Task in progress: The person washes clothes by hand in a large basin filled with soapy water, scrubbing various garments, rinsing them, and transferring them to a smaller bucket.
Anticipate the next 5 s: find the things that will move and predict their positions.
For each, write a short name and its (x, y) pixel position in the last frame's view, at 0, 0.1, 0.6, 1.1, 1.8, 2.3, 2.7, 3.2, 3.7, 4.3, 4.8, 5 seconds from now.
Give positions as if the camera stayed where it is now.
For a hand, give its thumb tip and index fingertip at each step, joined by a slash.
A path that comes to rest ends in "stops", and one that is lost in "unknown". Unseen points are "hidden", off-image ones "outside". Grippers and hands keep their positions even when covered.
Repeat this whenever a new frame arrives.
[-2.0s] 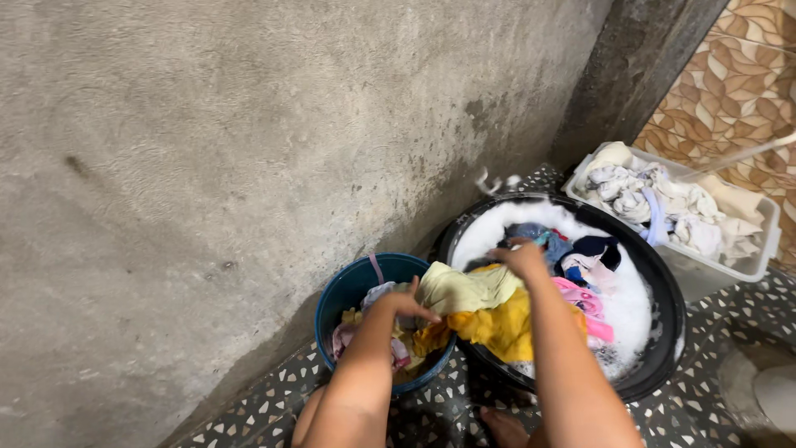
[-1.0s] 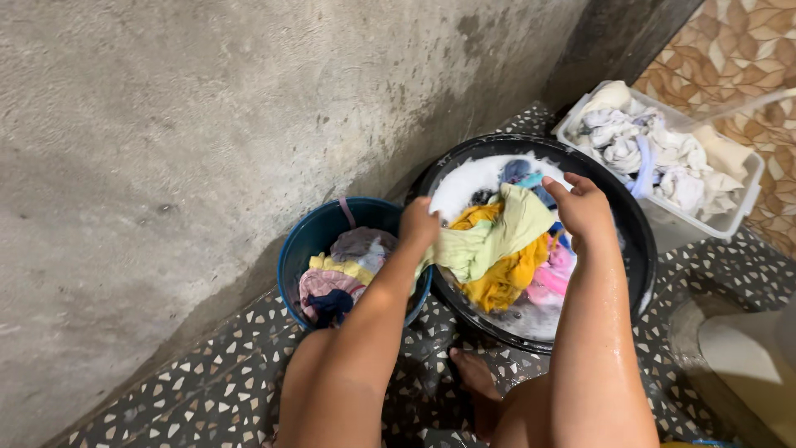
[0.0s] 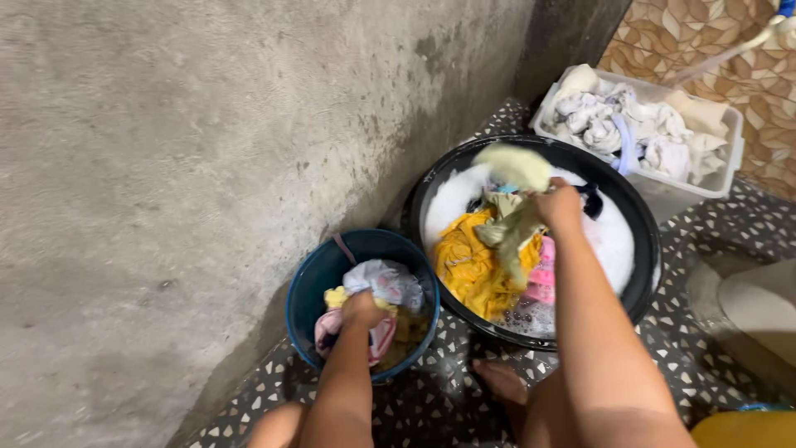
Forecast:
pale green garment: (512, 205) (525, 214) (576, 206) (576, 206) (576, 206) (576, 206) (576, 206) (576, 206) (576, 206) hidden hidden hidden
bunch of yellow, pink and blue clothes: (367, 309) (369, 304) (516, 228) (589, 171) (479, 234) (524, 246) stops
light pink garment: hidden hidden (354, 335) (354, 335) (380, 324) (403, 277) (546, 178) (516, 272) stops
coral red garment: hidden hidden hidden hidden (401, 357) (386, 325) (452, 260) (436, 279) (560, 226) (518, 228) (667, 267) (667, 267)
left hand: (387, 303)/(368, 278) (390, 292)/(377, 284) (484, 159)/(472, 143) (571, 121)/(543, 76) (363, 336)/(347, 327) (403, 250)/(395, 241) (464, 208)/(451, 164) (443, 272)/(393, 246) (482, 183)/(464, 158) (397, 274)/(378, 255) (389, 315)/(387, 290) (395, 289)/(387, 273)
right hand: (520, 193)/(532, 189) (526, 189)/(556, 176) (523, 206)/(508, 163) (607, 159)/(629, 136) (473, 216)/(491, 202) (429, 282)/(426, 214) (582, 164)/(557, 159) (531, 228)/(548, 208) (497, 227)/(494, 180) (516, 209)/(549, 183) (484, 222)/(504, 201) (462, 236)/(476, 211)

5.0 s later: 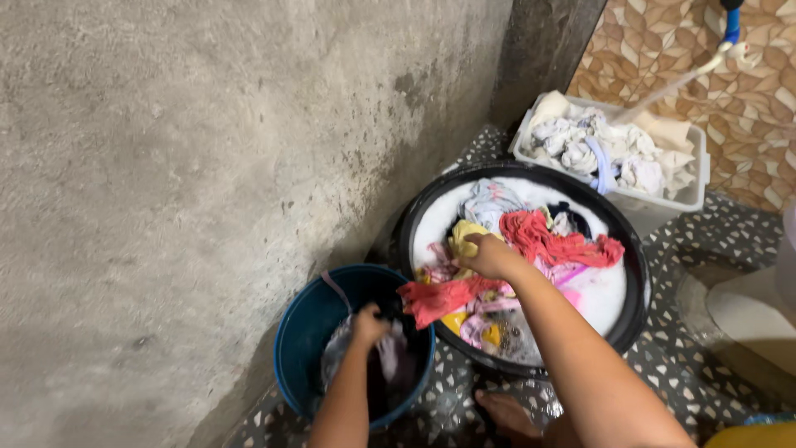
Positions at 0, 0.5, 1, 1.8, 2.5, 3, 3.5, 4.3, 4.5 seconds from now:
black and lilac clothes bunch: (389, 342) (471, 258) (647, 177) (629, 313) stops
light grey garment with maroon trim: (336, 355) (336, 355) (427, 315) (493, 214) (585, 246) (628, 266) stops
bunch of brown, red and beige clothes: hidden hidden hidden (367, 351) (387, 333) (369, 336) (402, 337) (582, 176) (558, 207)
left hand: (391, 321)/(382, 304) (467, 249)/(462, 225) (467, 288)/(427, 227) (492, 198)/(484, 173) (389, 292)/(378, 297) (401, 330)/(388, 319) (406, 310)/(401, 312) (508, 143)/(511, 128) (469, 228)/(434, 209)
right hand: (458, 264)/(470, 238) (468, 286)/(456, 253) (595, 187)/(601, 167) (476, 275)/(470, 272) (527, 227)/(539, 217) (516, 241)/(529, 228) (489, 252)/(496, 233) (565, 179)/(570, 161) (574, 197)/(575, 190)

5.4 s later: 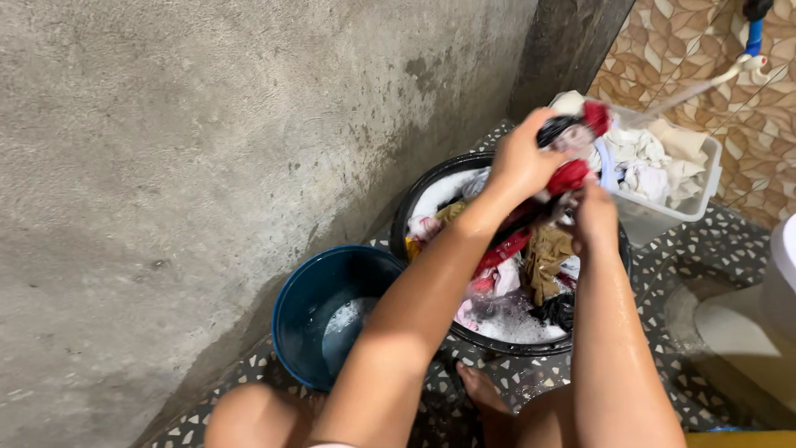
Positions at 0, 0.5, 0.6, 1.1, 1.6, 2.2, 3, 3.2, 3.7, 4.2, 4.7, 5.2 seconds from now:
teal plastic bucket: (342, 317) (342, 317) (342, 317) (342, 317) (342, 317) (342, 317) (343, 306) (350, 312) (317, 290) (322, 249) (320, 223) (322, 277)
bunch of brown, red and beige clothes: (560, 187) (520, 225) (533, 226) (523, 233) stops
small dusty pink cloth: hidden (395, 321) (395, 321) (414, 285) (439, 236) (529, 219) (509, 248) stops
left hand: (567, 155)/(552, 119) (407, 257)/(403, 265) (405, 285)/(403, 294) (416, 310)/(412, 317) (437, 226)/(441, 220) (387, 223)/(384, 216) (297, 287)/(282, 278) (300, 288)/(293, 290) (365, 257)/(333, 232) (396, 260)/(348, 253) (437, 272)/(385, 246) (353, 211)/(318, 233)
right hand: (576, 177)/(566, 185) (509, 211)/(517, 206) (506, 213)/(514, 208) (472, 224)/(484, 218) (475, 209)/(460, 221) (554, 180)/(539, 188) (412, 284)/(426, 289) (415, 304)/(424, 299) (419, 302)/(420, 313) (412, 281)/(402, 288) (401, 272)/(399, 285) (435, 269)/(429, 281)

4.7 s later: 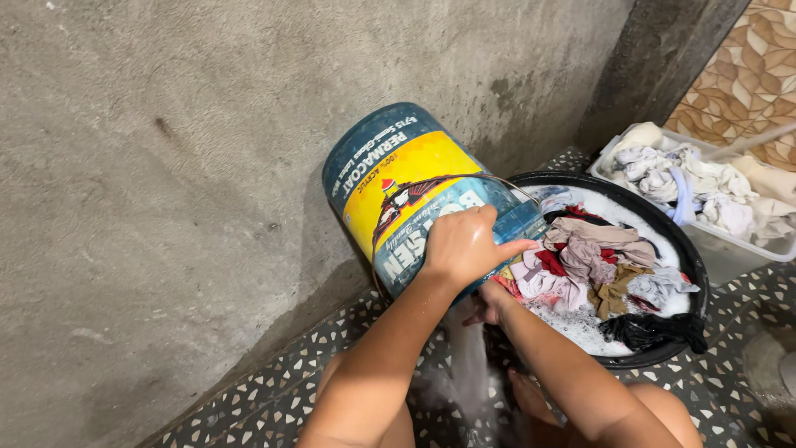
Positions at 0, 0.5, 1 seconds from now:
teal plastic bucket: (425, 205) (413, 254) (418, 278)
left hand: (536, 248)/(486, 226) (460, 195)/(422, 214) (366, 234)/(351, 259)
right hand: (471, 269)/(465, 283) (501, 272)/(493, 284) (487, 253)/(492, 254)

